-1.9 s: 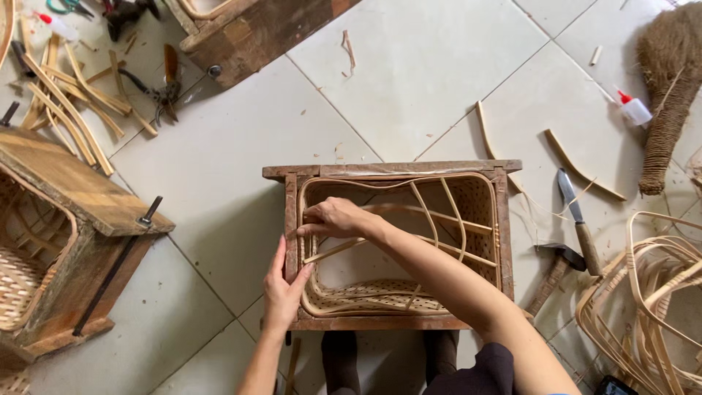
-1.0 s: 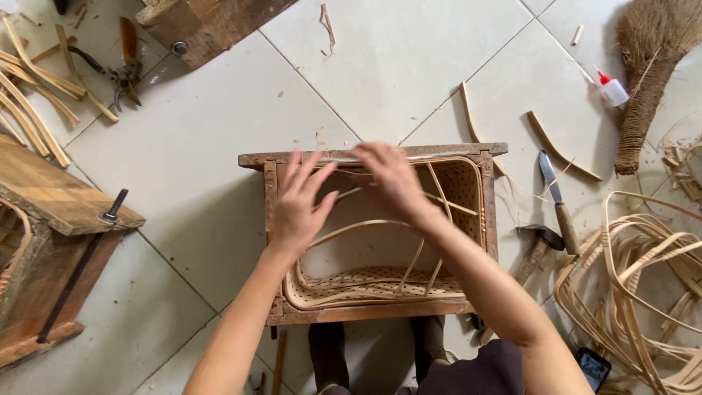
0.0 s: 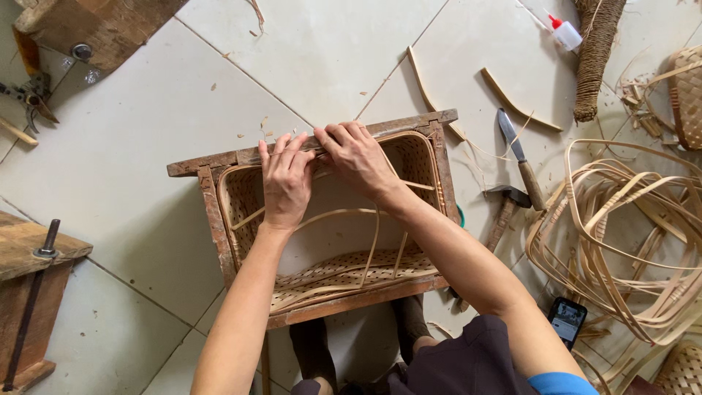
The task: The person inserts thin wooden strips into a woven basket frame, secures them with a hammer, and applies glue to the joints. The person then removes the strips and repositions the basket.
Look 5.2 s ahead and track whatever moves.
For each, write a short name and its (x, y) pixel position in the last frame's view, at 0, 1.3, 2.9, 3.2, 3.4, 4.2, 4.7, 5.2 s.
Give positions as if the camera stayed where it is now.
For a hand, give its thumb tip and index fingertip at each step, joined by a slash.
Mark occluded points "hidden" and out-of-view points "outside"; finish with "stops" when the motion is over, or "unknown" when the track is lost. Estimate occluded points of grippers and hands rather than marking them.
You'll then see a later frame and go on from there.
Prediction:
pale curved bamboo strip: (428, 101) (428, 101) (428, 101) (428, 101) (426, 101) (403, 214) (344, 241) (351, 241)
left hand: (309, 161)/(312, 156) (291, 164)/(292, 157) (323, 323)/(317, 297) (321, 328)/(314, 299) (329, 325)/(320, 292) (336, 326)/(325, 301) (332, 321)/(320, 304) (306, 173)/(303, 160)
right hand: (330, 153)/(320, 125) (308, 159)/(303, 126) (341, 320)/(326, 298) (419, 201)/(413, 196) (459, 140)/(467, 133) (370, 152)/(357, 149) (327, 158)/(325, 171) (335, 165)/(339, 167)

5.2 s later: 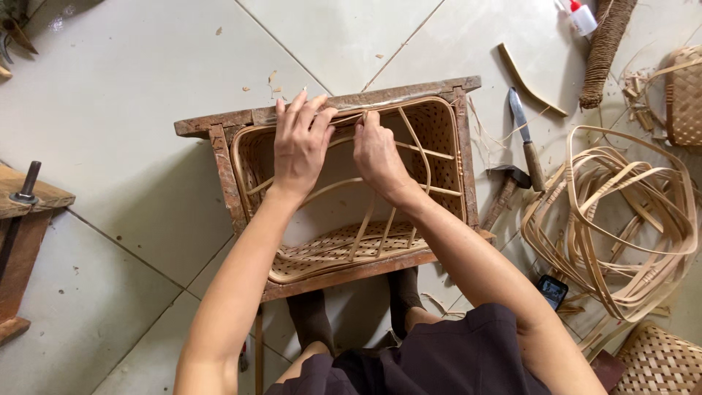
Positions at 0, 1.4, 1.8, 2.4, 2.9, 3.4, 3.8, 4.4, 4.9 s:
darker curved bamboo strip: (525, 88) (525, 88) (525, 88) (525, 88) (523, 84) (443, 122) (342, 197) (357, 210) (352, 209)
left hand: (330, 130)/(329, 115) (326, 121)/(325, 118) (314, 127)/(312, 121) (303, 120)/(308, 119) (314, 117)/(311, 111) stops
right hand: (362, 123)/(363, 127) (361, 167)/(361, 136) (355, 146)/(352, 111) (331, 114)/(323, 90) (492, 52)/(502, 40) (461, 17)/(443, 26) (329, 112)/(324, 119) (328, 148)/(334, 146) (324, 141)/(329, 139)

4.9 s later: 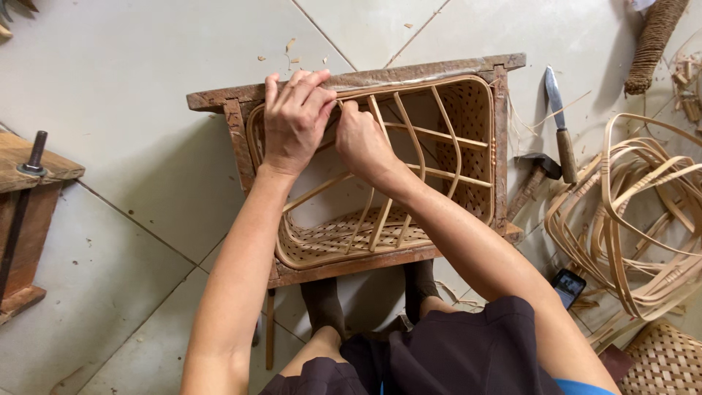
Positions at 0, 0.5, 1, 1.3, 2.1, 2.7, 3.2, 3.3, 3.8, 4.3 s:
darker curved bamboo strip: (370, 199) (371, 196) (375, 176) stops
claw hammer: (531, 183) (531, 183) (531, 183) (531, 183) (555, 198) (319, 142) (382, 116) (396, 110) (527, 114) (541, 196)
left hand: (332, 98)/(329, 95) (331, 97)/(329, 95) (330, 152)/(337, 139) (344, 292)/(350, 268) (299, 263)/(264, 231) (288, 243)/(257, 207) (285, 245)/(255, 209) (285, 245)/(253, 208) (284, 252)/(255, 219) (283, 257)/(256, 227)
right hand: (344, 123)/(348, 121) (345, 122)/(350, 123) (399, 136)/(385, 110) (547, 149)/(542, 142) (534, 201)/(550, 195) (350, 153)/(333, 119) (402, 138)/(394, 104) (421, 136)/(413, 102) (521, 149)/(540, 114) (538, 218)/(559, 192)

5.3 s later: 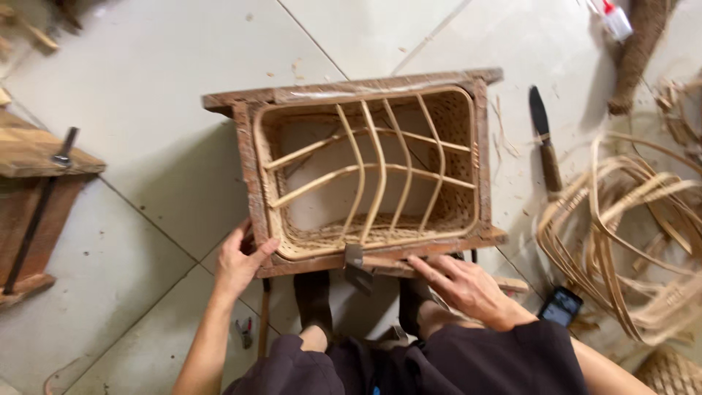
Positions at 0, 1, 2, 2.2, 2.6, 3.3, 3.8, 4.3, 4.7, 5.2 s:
claw hammer: (397, 267) (298, 188) (312, 101) (355, 104) (527, 96) (497, 145) (491, 145) (492, 110) stops
wooden-handled knife: (545, 140) (545, 140) (545, 140) (545, 140) (545, 140) (545, 140) (545, 140) (548, 141) (561, 145) (332, 152)
left hand: (275, 241)/(252, 213) (276, 233)/(252, 205) (275, 232)/(255, 205) (273, 227)/(249, 197) (261, 124)/(256, 104) (264, 121)/(260, 106) (265, 109)/(258, 107) (256, 121)/(248, 116) (263, 111)/(256, 109) (266, 105)/(257, 104)
right hand: (430, 284)/(412, 258) (348, 202)/(326, 174) (352, 126)/(337, 94) (390, 127)/(379, 92) (510, 142)/(526, 119) (486, 173)/(504, 155) (491, 169)/(496, 152) (539, 168)/(562, 150) (555, 154)/(562, 149) (347, 179)/(339, 147)

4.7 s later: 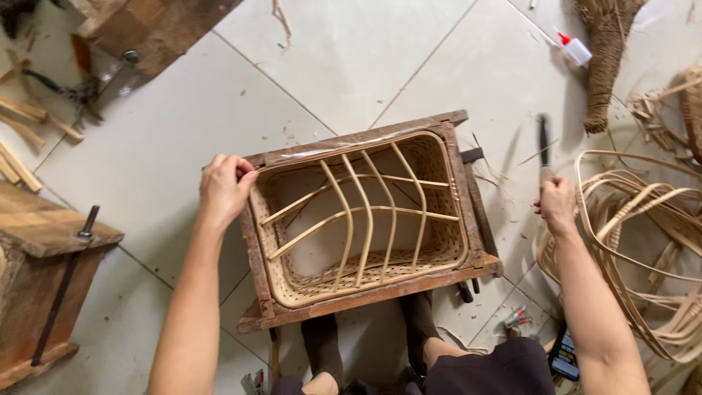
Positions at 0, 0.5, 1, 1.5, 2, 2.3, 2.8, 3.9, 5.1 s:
wooden-handled knife: (545, 168) (310, 205) (296, 213) (299, 211) (293, 210) (299, 209) (308, 201) (309, 178) (515, 112)
left hand: (255, 174)/(248, 173) (256, 168)/(249, 168) (257, 166)/(249, 167) (256, 166)/(248, 166) (256, 166)/(248, 168) (255, 166)/(247, 167) (248, 166)/(242, 167) (247, 167)/(240, 170) (276, 171)/(273, 148)
right hand: (540, 178)/(547, 172) (333, 228)/(324, 199) (316, 237)/(311, 204) (318, 236)/(313, 203) (309, 232)/(305, 198) (313, 233)/(309, 199) (331, 232)/(318, 199) (343, 194)/(313, 179) (503, 141)/(522, 118)

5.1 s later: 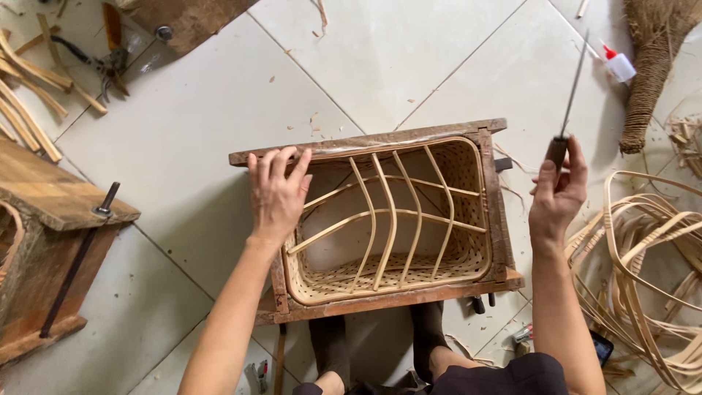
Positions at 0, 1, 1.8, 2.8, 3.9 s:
claw hammer: (503, 176) (503, 176) (503, 176) (577, 267) (452, 334)
wooden-handled knife: (562, 134) (542, 200) stops
left hand: (305, 172)/(304, 148) (289, 211)/(287, 179) (284, 293)/(268, 262) (359, 315)/(389, 297) (358, 321)/(376, 299)
right hand: (544, 163)/(568, 141) (537, 223)/(551, 208) (522, 226)/(520, 213) (544, 273)/(539, 283) (462, 345)/(458, 323)

